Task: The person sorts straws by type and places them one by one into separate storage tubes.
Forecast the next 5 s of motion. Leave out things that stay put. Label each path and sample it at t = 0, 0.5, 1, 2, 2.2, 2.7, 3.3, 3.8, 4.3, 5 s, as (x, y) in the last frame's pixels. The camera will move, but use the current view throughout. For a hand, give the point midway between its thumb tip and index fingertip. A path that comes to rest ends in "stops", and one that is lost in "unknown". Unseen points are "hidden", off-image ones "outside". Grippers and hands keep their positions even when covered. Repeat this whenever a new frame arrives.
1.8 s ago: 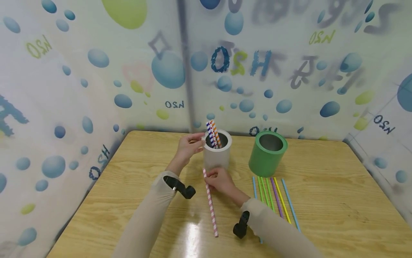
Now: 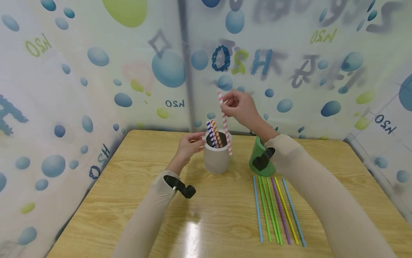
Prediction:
pink and white striped straw: (225, 124) (225, 112) (225, 125) (219, 134) stops
left hand: (202, 137) (202, 137) (202, 137) (202, 137) (202, 137) (201, 137) (212, 131) (248, 131) (255, 140) (256, 140)
right hand: (218, 104) (220, 92) (220, 109) (216, 127) (215, 128) (216, 127) (243, 130) (275, 131) (295, 142) (288, 170)

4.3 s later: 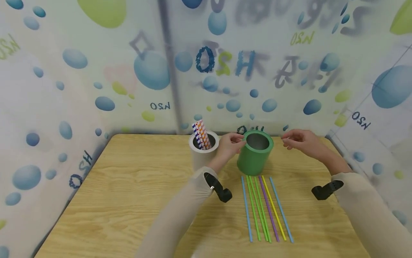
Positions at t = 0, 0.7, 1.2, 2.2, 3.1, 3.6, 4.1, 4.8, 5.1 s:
blue plastic straw: (281, 209) (281, 209) (281, 209) (276, 203) (282, 203) (283, 188) (281, 160) (266, 125) (259, 111)
right hand: (279, 141) (274, 168) (272, 179) (268, 183) (271, 182) (275, 163) (276, 138) (260, 101) (256, 88)

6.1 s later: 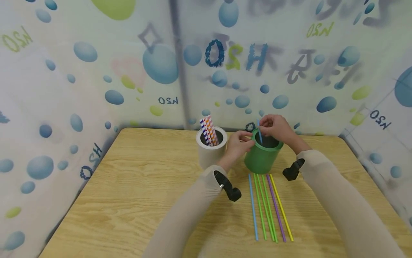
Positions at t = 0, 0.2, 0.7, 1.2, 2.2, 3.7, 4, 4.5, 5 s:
yellow plastic straw: (281, 206) (281, 206) (281, 206) (281, 206) (281, 206) (285, 203) (286, 204) (286, 204) (291, 201)
right hand: (256, 127) (257, 128) (257, 127) (262, 125) (279, 156) (269, 181) (270, 181) (271, 182) (277, 175)

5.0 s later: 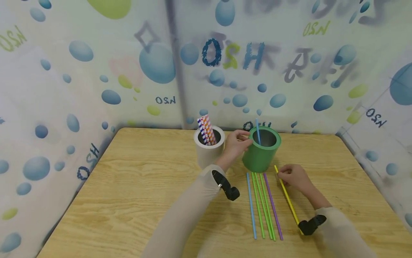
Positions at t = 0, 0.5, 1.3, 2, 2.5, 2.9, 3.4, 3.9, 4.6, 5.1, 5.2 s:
yellow plastic straw: (288, 199) (287, 184) (283, 133) (272, 110) (269, 127) (264, 131) (262, 132) stops
right hand: (275, 174) (278, 161) (276, 109) (267, 89) (264, 110) (261, 123) (259, 126) (259, 125) (275, 141) (274, 161) (273, 167)

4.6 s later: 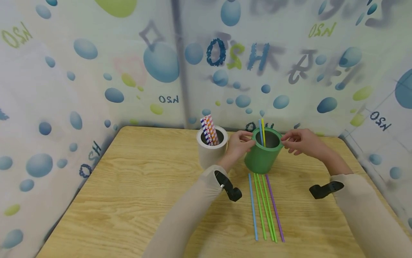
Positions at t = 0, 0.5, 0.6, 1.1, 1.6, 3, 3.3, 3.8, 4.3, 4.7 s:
purple plastic straw: (275, 207) (275, 207) (275, 207) (275, 207) (275, 207) (280, 207) (280, 200) (281, 186) (282, 160) (282, 132)
right hand: (279, 143) (277, 163) (276, 168) (269, 180) (266, 181) (268, 181) (269, 174) (271, 162) (274, 137) (276, 109)

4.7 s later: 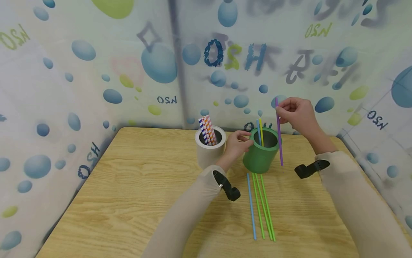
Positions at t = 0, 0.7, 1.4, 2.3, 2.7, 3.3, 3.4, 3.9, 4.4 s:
purple plastic straw: (279, 132) (272, 112) (268, 130) (265, 133) stops
right hand: (273, 109) (270, 92) (265, 117) (262, 127) (262, 127) (274, 135) (276, 138) (278, 163) (267, 178)

